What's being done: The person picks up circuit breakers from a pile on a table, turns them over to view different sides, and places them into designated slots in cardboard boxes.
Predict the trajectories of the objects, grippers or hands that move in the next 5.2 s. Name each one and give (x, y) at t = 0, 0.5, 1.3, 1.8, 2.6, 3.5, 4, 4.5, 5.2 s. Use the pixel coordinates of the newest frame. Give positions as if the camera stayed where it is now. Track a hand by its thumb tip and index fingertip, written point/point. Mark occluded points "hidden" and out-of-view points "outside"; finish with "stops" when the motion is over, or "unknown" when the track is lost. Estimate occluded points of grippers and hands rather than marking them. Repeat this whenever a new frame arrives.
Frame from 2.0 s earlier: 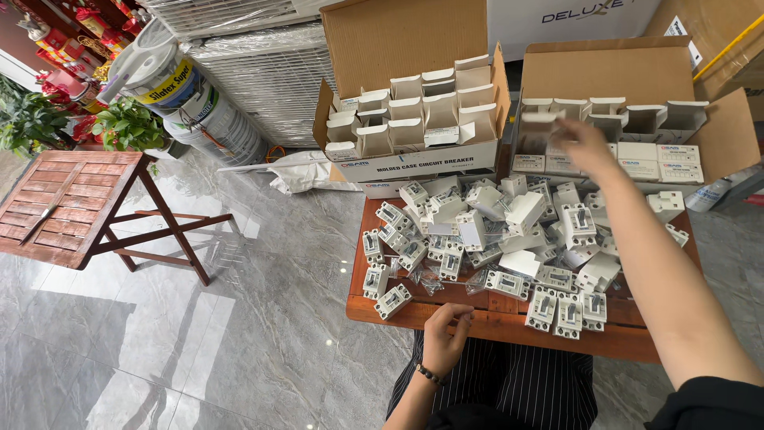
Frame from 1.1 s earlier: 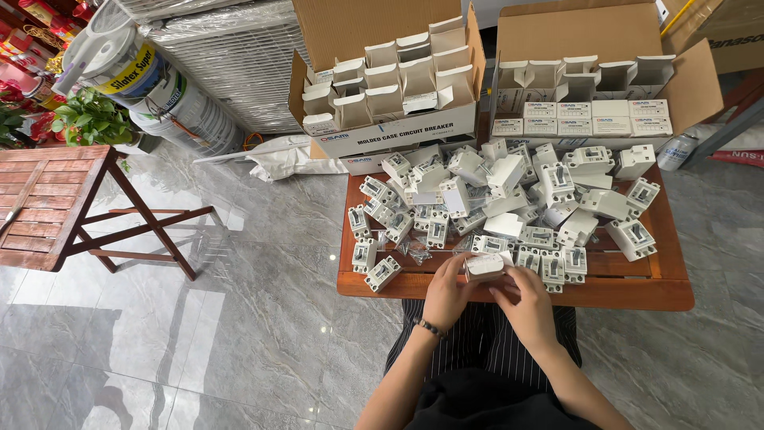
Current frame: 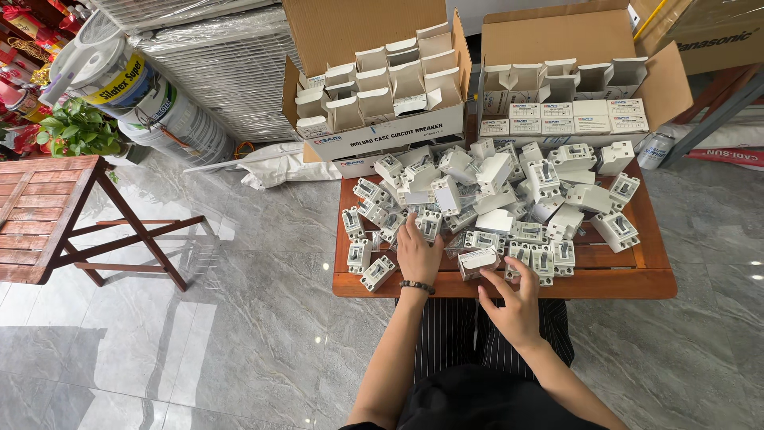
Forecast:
white circuit breaker: (427, 226) (440, 228) (483, 269) (480, 279) (503, 266) (486, 272) (490, 272) (491, 271) (491, 282)
left hand: (437, 239)/(414, 213) (442, 245)/(417, 216) (491, 283)/(472, 240) (478, 272)/(481, 251) (499, 290)/(489, 267) (497, 301)/(490, 270) (499, 302)/(491, 266) (497, 296)/(493, 283) (486, 295)/(475, 265)
right hand: (483, 286)/(483, 271) (482, 284)/(476, 280) (487, 284)/(499, 250) (477, 289)/(491, 261) (518, 262)/(510, 230) (508, 271)/(493, 249) (517, 275)/(497, 250) (510, 271)/(491, 247) (529, 266)/(497, 255)

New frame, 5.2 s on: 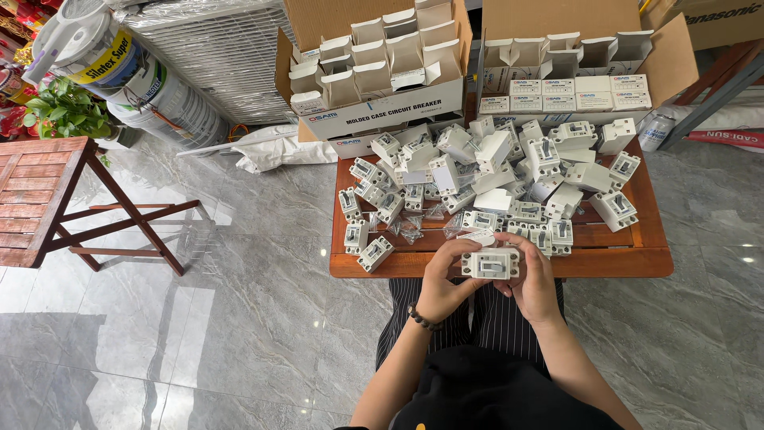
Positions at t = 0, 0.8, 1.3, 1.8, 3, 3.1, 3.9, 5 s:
left hand: (487, 277)/(477, 246) (484, 258)/(480, 244) (465, 257)/(483, 243) (479, 262)/(479, 250) (471, 267)/(458, 232) (468, 266)/(457, 231) (479, 274)/(466, 244) (486, 271)/(475, 253)
right hand: (531, 247)/(498, 237) (506, 253)/(495, 232) (515, 249)/(501, 233) (518, 253)/(506, 238) (490, 273)/(502, 240) (489, 276)/(502, 244) (513, 262)/(486, 271) (499, 263)/(501, 243)

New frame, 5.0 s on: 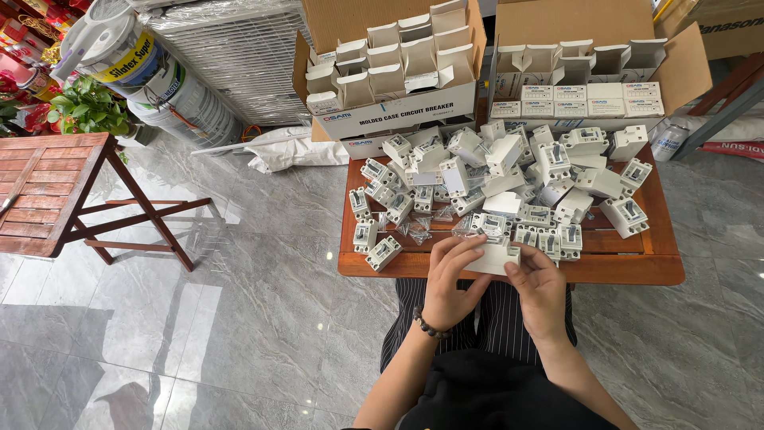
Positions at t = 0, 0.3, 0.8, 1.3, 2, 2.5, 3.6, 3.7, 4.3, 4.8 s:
small white product box: hidden hidden hidden (483, 249) (481, 247) (479, 246) (480, 235) stops
white circuit breaker: (492, 256) (492, 254) (488, 245) (467, 227) (486, 253) (468, 230) (474, 229) stops
left hand: (494, 270)/(484, 250) (485, 272)/(468, 232) (480, 262)/(473, 229) (457, 236)/(453, 219) (487, 264)/(474, 243) (473, 244)/(456, 222) (476, 238)/(473, 221) (475, 241)/(477, 226) (469, 243)/(469, 238) (470, 251)/(470, 231)
right hand: (507, 263)/(510, 244) (519, 257)/(508, 237) (509, 261)/(510, 226) (488, 250)/(493, 239) (478, 251)/(500, 237) (487, 240)/(490, 217) (491, 242)/(495, 223) (490, 245)/(491, 223) (489, 242)/(494, 223) (491, 244)/(504, 223)

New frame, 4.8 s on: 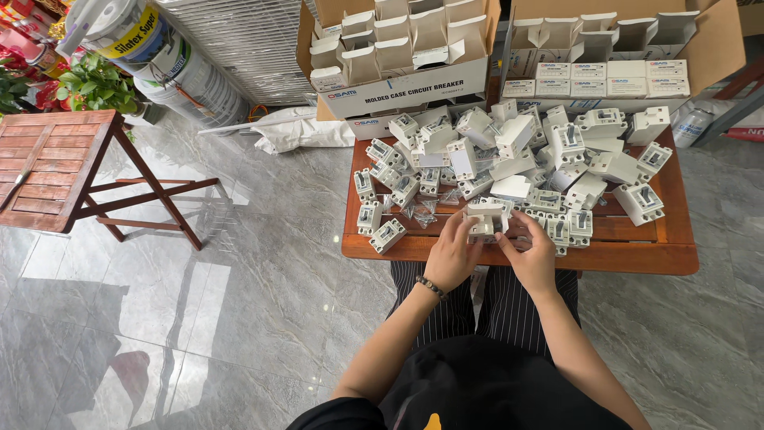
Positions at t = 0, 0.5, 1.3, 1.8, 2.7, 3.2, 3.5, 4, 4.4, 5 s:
small clear bag of screws: (423, 215) (423, 215) (423, 215) (426, 218) (494, 238) (481, 227) (478, 230) (488, 233) (498, 233) (499, 246)
left hand: (478, 241)/(478, 220) (481, 239)/(488, 224) (439, 222)/(439, 215) (427, 224)/(429, 218) (479, 246)/(484, 234) (483, 242)/(478, 241) (475, 232)/(474, 232) (480, 236)/(475, 226) (491, 245)/(495, 240) (485, 243)/(477, 226)
right hand: (500, 234)/(514, 212) (500, 224)/(504, 218) (514, 227)/(527, 215) (499, 256)/(500, 251) (492, 238)/(507, 214) (490, 241)/(491, 239) (491, 243)/(497, 232) (501, 235)/(514, 226) (499, 241)/(495, 227) (500, 242)/(495, 239)

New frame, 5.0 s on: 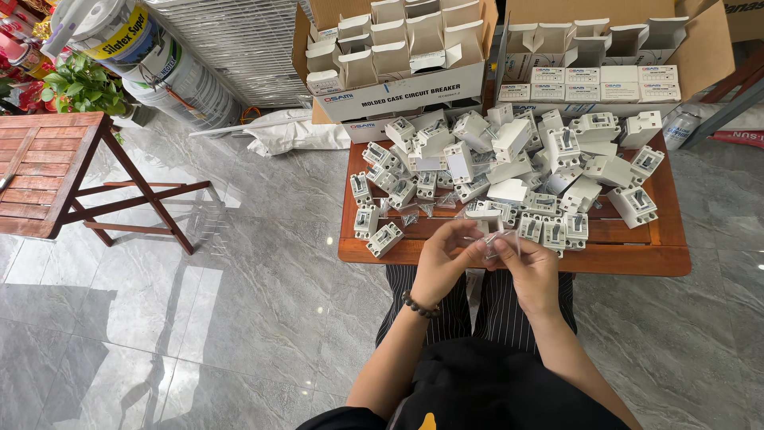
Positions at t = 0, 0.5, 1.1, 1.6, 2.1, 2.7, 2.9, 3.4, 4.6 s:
small clear bag of screws: (495, 245) (485, 240) (490, 257) (491, 231) (492, 228) hidden hidden hidden hidden
left hand: (482, 242)/(473, 226) (479, 245)/(465, 243) (482, 251)/(480, 245) (483, 228)/(480, 226) (491, 236)/(496, 230) (448, 225)/(446, 219) (470, 224)/(457, 211) (475, 237)/(483, 222) (471, 238)/(483, 228)
right hand: (496, 242)/(491, 238) (496, 240)/(500, 233) (491, 254)/(485, 245) (495, 226)/(504, 220) (502, 228)/(509, 223) (508, 222)/(508, 218) (497, 223)/(503, 214) (501, 231)/(496, 214) (496, 230)/(489, 210)

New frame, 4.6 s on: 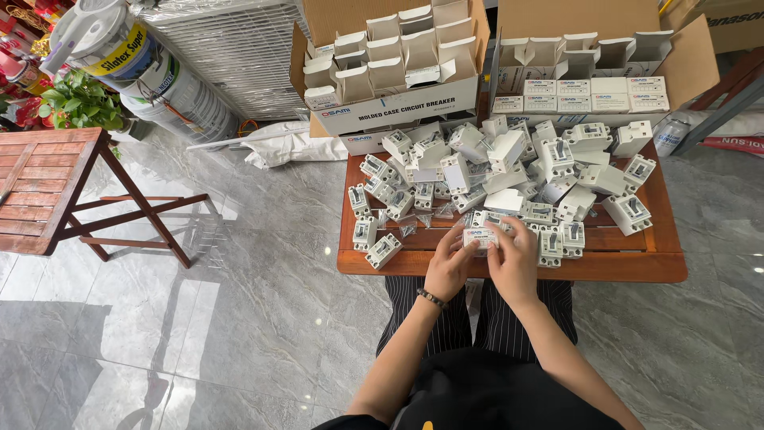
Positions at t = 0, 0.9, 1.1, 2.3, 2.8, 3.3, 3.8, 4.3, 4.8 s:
small white product box: (481, 238) (538, 67) (517, 65) (508, 97) stops
small white product box: (614, 56) (614, 56) (614, 56) (614, 56) (624, 31) (576, 34) (453, 231) (437, 228) (436, 228)
left hand: (469, 249)/(481, 239) (453, 249)/(445, 225) (452, 250)/(446, 227) (451, 256)/(452, 237) (453, 256)/(454, 239) (451, 256)/(453, 240) (449, 248)/(432, 213) (434, 241)/(419, 214) (436, 240)/(413, 209)
right hand: (493, 241)/(486, 221) (539, 91)/(548, 48) (516, 77)/(528, 43) (584, 74)/(577, 72) (602, 49)/(602, 37) (604, 36)/(609, 17) (466, 244)/(467, 224) (446, 253)/(450, 214) (448, 252)/(449, 217)

